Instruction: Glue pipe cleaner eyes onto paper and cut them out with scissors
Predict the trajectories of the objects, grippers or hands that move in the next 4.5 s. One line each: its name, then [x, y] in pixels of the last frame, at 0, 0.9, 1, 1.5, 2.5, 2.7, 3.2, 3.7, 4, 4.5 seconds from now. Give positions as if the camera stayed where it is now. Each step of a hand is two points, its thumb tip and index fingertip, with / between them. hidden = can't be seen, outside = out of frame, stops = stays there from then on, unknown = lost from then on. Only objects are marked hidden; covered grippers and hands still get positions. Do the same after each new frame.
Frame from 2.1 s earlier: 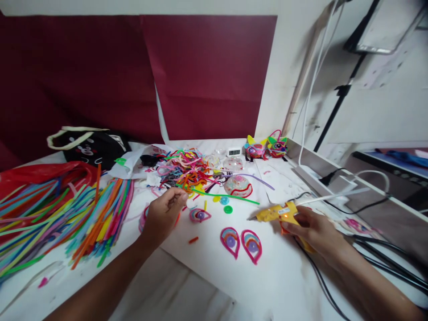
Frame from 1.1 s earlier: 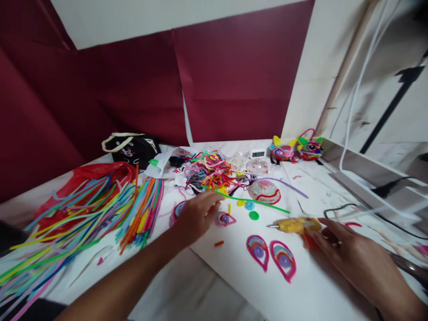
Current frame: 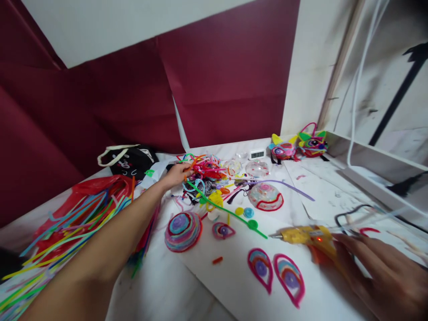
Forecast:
tangle of colorful pipe cleaner scraps: [205, 173] [201, 172] [200, 173] [205, 176] [200, 174] [198, 175] [204, 180] [194, 165] [194, 164] [195, 169]
left hand: [197, 170]/[194, 174] [188, 173]/[182, 174] [185, 180]/[182, 177] [208, 165]/[212, 166] [195, 159]/[192, 157] [192, 164]/[190, 160] [201, 186]/[202, 169] [187, 163]/[184, 153] [188, 160]/[185, 151] [192, 164]/[186, 156]
right hand: [339, 258]/[335, 244] [338, 258]/[336, 247] [337, 262]/[335, 246] [339, 269]/[336, 244] [339, 263]/[333, 247] stops

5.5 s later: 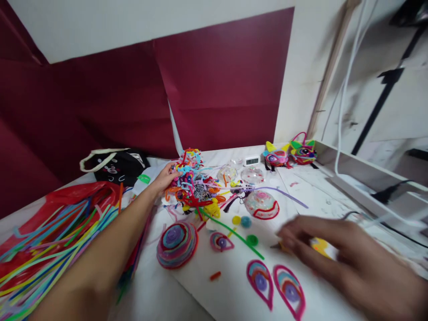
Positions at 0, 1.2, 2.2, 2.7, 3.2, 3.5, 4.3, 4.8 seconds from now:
tangle of colorful pipe cleaner scraps: [190, 177] [193, 182] [203, 183] [199, 184] stops
pink pipe cleaner eye with dark blue center: hidden [204, 180] [220, 164] [235, 166] [242, 206] [254, 230] [260, 251] [259, 252]
left hand: [185, 173]/[180, 164] [185, 175]/[182, 167] [205, 179]/[208, 178] [217, 172]/[218, 168] [242, 205]/[232, 203] [257, 234]/[245, 225] [255, 250]/[251, 259] [259, 252]/[256, 255]
right hand: [286, 233]/[285, 248] [202, 178]/[204, 177] [217, 158]/[219, 157] [232, 158]/[231, 160] [244, 198]/[244, 205] [253, 237]/[258, 240] [268, 260]/[269, 244] [269, 257]/[266, 248]

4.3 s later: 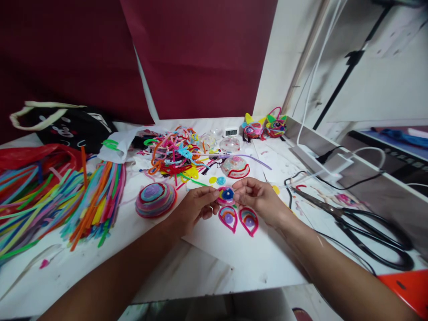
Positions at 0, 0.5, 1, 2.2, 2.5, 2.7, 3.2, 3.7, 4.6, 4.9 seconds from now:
pink pipe cleaner eye with dark blue center: [227, 194] [226, 195] [225, 195] [228, 195] [228, 196] [228, 197] [225, 198] [225, 204] [222, 205] [220, 207]
left hand: [223, 193]/[220, 202] [226, 195]/[224, 200] [226, 196]/[221, 203] [226, 198]/[226, 204] [225, 198]/[225, 208] [226, 199]/[226, 207] [226, 203]/[223, 210] [225, 207]/[222, 213] [222, 208]/[218, 215] [220, 210]/[216, 216]
right hand: [232, 199]/[235, 190] [232, 195]/[232, 193] [232, 202]/[234, 201] [232, 199]/[233, 200] [231, 197]/[235, 203] [232, 197]/[234, 202] [232, 203]/[232, 205] [234, 209]/[233, 211] [232, 210]/[231, 213] [229, 211]/[228, 213]

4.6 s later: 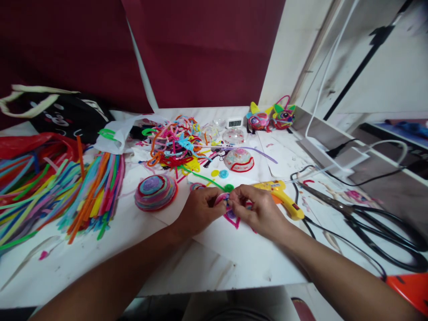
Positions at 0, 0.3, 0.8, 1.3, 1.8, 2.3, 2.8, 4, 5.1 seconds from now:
pink pipe cleaner eye with dark blue center: [225, 200] [223, 202] [226, 199] [228, 193] [206, 154] hidden hidden hidden hidden
left hand: [225, 203]/[220, 210] [222, 205]/[218, 211] [226, 203]/[221, 210] [227, 193]/[225, 203] [203, 151]/[205, 148] [212, 139]/[215, 140] [252, 209]/[261, 207] [224, 207]/[224, 205] [222, 203]/[222, 201]
right hand: [235, 205]/[235, 208] [232, 206]/[232, 209] [234, 203]/[234, 204] [243, 195]/[247, 192] [249, 214]/[247, 218] [257, 205]/[249, 206] [263, 210]/[265, 197] [282, 204]/[288, 204] unknown

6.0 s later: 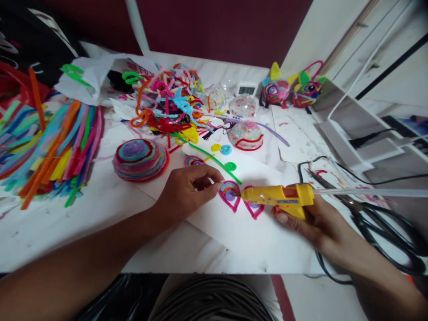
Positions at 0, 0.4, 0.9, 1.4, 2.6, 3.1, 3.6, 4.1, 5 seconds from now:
yellow hot glue gun: [282, 196] [279, 196] [277, 197] [277, 197] [279, 197] [279, 199] [285, 198] [305, 196] [310, 196]
left hand: [221, 186]/[222, 184] [220, 186]/[222, 184] [221, 186]/[222, 185] [221, 186]/[221, 185] [220, 189]/[223, 187] [223, 190]/[226, 188] [224, 191]/[227, 190] [230, 192]/[237, 192] [228, 191]/[236, 190]
right hand: [278, 215]/[280, 208] [276, 215]/[278, 209] [275, 214]/[277, 207] [275, 213]/[279, 209] [276, 215]/[284, 213] [275, 217]/[281, 210] [280, 217]/[283, 209] [294, 216]/[299, 202] [298, 216]/[303, 200]

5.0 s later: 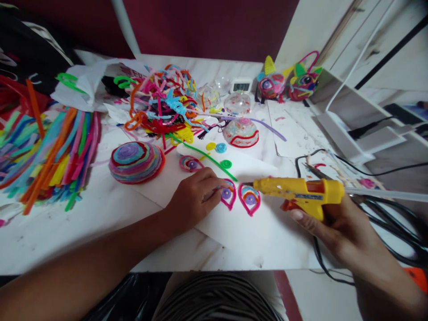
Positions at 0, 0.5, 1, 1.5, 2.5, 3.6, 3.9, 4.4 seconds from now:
yellow hot glue gun: [302, 191] [305, 192] [305, 191] [313, 165] [290, 153] [286, 155] [282, 156] [288, 155]
green pipe cleaner coil: [225, 164] [225, 164] [225, 164] [225, 164] [225, 164] [225, 164] [226, 157] [218, 143]
left hand: [221, 189]/[230, 188] [219, 199]/[229, 194] [221, 198]/[229, 192] [213, 186]/[220, 180] [213, 170]/[223, 165] [224, 161]/[225, 162] [224, 158]/[226, 159] [215, 147]/[217, 145]
right hand: [292, 212]/[298, 194] [294, 212]/[300, 199] [296, 214]/[301, 198] [303, 184]/[310, 171] [291, 158]/[294, 158] [291, 161]/[295, 158] [290, 165]/[287, 161] [287, 191]/[275, 180]

